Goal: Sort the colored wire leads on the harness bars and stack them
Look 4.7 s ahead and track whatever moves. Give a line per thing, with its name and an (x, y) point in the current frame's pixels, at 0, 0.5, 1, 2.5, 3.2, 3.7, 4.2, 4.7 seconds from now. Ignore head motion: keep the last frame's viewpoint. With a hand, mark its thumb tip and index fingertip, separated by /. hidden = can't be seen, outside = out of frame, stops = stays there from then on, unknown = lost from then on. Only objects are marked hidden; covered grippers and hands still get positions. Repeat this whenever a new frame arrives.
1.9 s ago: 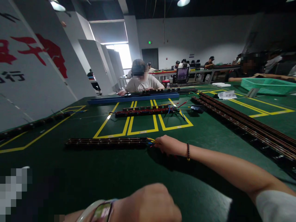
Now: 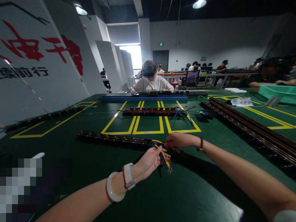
left hand: (162, 147)/(166, 150) (162, 147)/(165, 151) (161, 146)/(165, 149) (160, 148)/(164, 154) (159, 158)/(148, 166) (158, 157)/(154, 171) (158, 161)/(161, 165) (162, 156)/(160, 164)
right hand: (166, 145)/(169, 150) (162, 137)/(168, 136) (168, 165)/(174, 163) (156, 133)/(157, 134) (165, 146)/(165, 147) (164, 145)/(163, 144) (153, 156)/(142, 151) (162, 153)/(159, 137)

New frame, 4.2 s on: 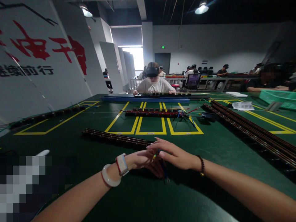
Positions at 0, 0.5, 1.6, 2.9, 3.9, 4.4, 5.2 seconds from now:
left hand: (162, 161)/(165, 166) (166, 156)/(164, 164) (164, 149)/(166, 156) (174, 163)/(173, 169) (166, 144)/(170, 148) (167, 142)/(175, 150) (168, 145)/(173, 147)
right hand: (159, 155)/(147, 151) (165, 154)/(162, 138) (162, 145)/(166, 152) (164, 147)/(169, 153) (166, 152)/(167, 150) (168, 151)/(177, 157) (171, 143)/(175, 147)

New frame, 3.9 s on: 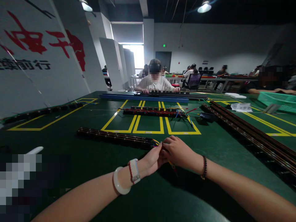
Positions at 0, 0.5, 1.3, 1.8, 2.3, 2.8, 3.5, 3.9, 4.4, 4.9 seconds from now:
left hand: (163, 144)/(167, 147) (164, 142)/(172, 149) (165, 145)/(170, 147) (162, 143)/(166, 152) (163, 143)/(166, 151) (166, 142)/(169, 149) (165, 145)/(166, 150) (163, 147)/(166, 150) (165, 145)/(168, 151) (163, 145)/(159, 158)
right hand: (163, 151)/(163, 150) (165, 151)/(173, 157) (169, 143)/(173, 147) (168, 135)/(171, 136) (163, 131)/(167, 131) (166, 168)/(164, 157) (159, 133)/(159, 135) (134, 128)/(136, 131) (164, 131)/(163, 132) (168, 140)/(167, 142)

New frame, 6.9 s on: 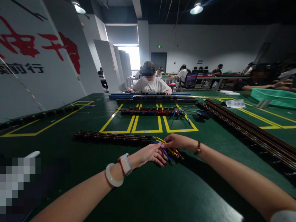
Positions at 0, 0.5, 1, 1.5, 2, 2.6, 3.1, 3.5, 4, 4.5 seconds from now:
left hand: (163, 143)/(165, 153) (162, 144)/(167, 146) (163, 143)/(165, 145) (162, 142)/(166, 148) (161, 142)/(165, 146) (160, 142)/(164, 148) (161, 141)/(165, 147) (160, 143)/(166, 147) (161, 144)/(165, 151) (162, 143)/(164, 151)
right hand: (161, 148)/(166, 150) (163, 146)/(166, 149) (164, 149)/(161, 145) (164, 148)/(175, 150) (171, 146)/(177, 150) (168, 134)/(169, 132) (169, 155)/(162, 153) (169, 147)/(164, 145) (138, 131)/(142, 132) (152, 132)/(150, 132)

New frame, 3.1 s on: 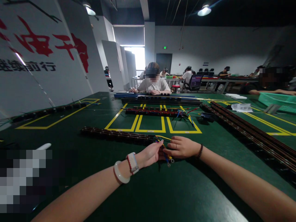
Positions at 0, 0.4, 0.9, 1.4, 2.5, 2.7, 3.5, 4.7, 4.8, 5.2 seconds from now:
left hand: (164, 141)/(168, 146) (163, 143)/(168, 147) (164, 143)/(168, 151) (164, 143)/(167, 150) (165, 150)/(156, 158) (164, 148)/(162, 160) (164, 147)/(163, 156) (165, 144)/(165, 150) (165, 144)/(165, 151) (166, 142)/(168, 155)
right hand: (171, 155)/(164, 152) (172, 147)/(167, 145) (142, 130)/(146, 131) (156, 131)/(154, 132) (167, 140)/(167, 141) (168, 140)/(167, 140) (161, 139)/(155, 143) (163, 149)/(169, 154) (163, 150)/(168, 156) (164, 148)/(166, 153)

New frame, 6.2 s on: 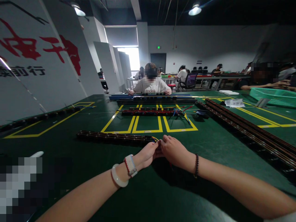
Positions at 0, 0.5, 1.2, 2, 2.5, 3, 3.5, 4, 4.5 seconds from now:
left hand: (163, 140)/(165, 145) (162, 141)/(164, 146) (159, 140)/(163, 146) (160, 141)/(164, 145) (160, 142)/(165, 145) (161, 143)/(163, 148) (161, 141)/(163, 147) (160, 141)/(156, 152) (160, 146)/(153, 156)
right hand: (162, 149)/(161, 145) (166, 152)/(172, 155) (169, 133)/(171, 134) (166, 151)/(164, 156) (162, 138)/(159, 138) (134, 132)/(135, 133) (160, 130)/(161, 132) (164, 138)/(165, 141) (165, 139)/(165, 141)

